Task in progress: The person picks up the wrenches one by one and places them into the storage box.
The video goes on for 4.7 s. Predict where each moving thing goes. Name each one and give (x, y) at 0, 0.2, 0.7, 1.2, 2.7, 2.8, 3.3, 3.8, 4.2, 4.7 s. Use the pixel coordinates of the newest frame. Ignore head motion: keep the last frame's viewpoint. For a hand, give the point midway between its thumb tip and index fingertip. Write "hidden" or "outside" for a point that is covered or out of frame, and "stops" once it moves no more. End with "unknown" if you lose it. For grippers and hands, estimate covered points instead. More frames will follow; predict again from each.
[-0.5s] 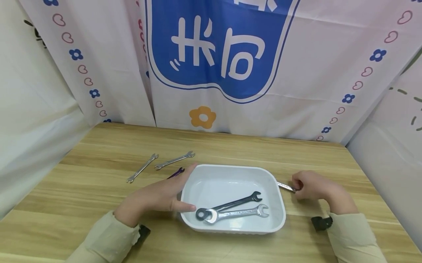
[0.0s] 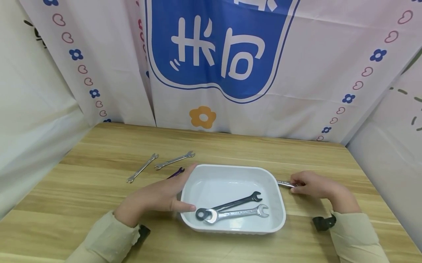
medium silver open-end wrench: (282, 183) (282, 182) (285, 179) (287, 171) (260, 183) (258, 184) (248, 192) (242, 198) (240, 199) (236, 200)
right hand: (285, 190) (286, 189) (287, 185) (292, 177) (264, 186) (262, 188) (253, 195) (248, 199) stops

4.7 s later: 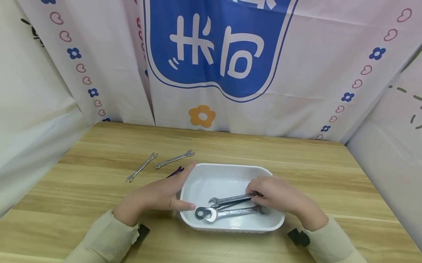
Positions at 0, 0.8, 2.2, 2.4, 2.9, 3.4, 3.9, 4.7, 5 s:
right hand: (245, 199) (244, 196) (262, 190) stops

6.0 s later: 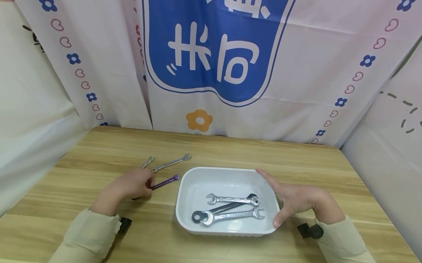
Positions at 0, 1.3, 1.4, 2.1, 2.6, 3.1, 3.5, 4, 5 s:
purple wrench: (156, 187) (154, 181) (154, 180) (167, 181) (178, 181) (202, 184) (210, 193) (212, 199) (212, 203)
left hand: (145, 191) (147, 186) (147, 185) (160, 187) (169, 187) (191, 190) (200, 198) (202, 202) (201, 206)

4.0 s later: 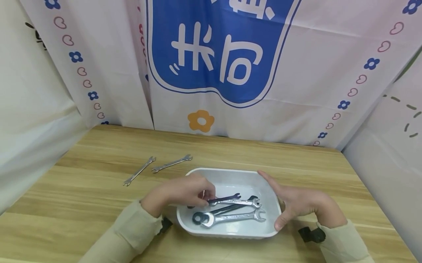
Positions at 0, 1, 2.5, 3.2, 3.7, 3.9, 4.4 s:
left hand: (203, 203) (202, 207) (201, 206) (206, 205) (201, 188) (195, 180) (178, 163)

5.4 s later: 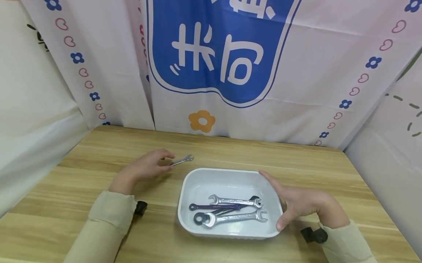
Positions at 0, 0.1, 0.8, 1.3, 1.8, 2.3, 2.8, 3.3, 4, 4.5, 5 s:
small silver open-end wrench: (174, 164) (174, 164) (174, 165) (174, 166) (174, 170) (172, 175) (170, 173) (168, 173) (166, 167) (172, 165) (188, 167)
left hand: (168, 163) (167, 162) (165, 168) (161, 172) (157, 173) (153, 179) (155, 178) (153, 179) (150, 173) (156, 172) (169, 173)

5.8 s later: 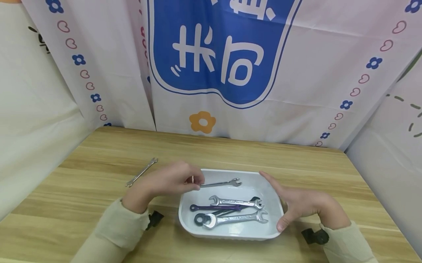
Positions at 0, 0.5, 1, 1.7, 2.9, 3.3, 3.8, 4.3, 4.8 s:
small silver open-end wrench: (216, 184) (222, 194) (222, 200) stops
left hand: (195, 188) (201, 196) (202, 201) (202, 203) (201, 204) (201, 204) (201, 203) (201, 203) (205, 200)

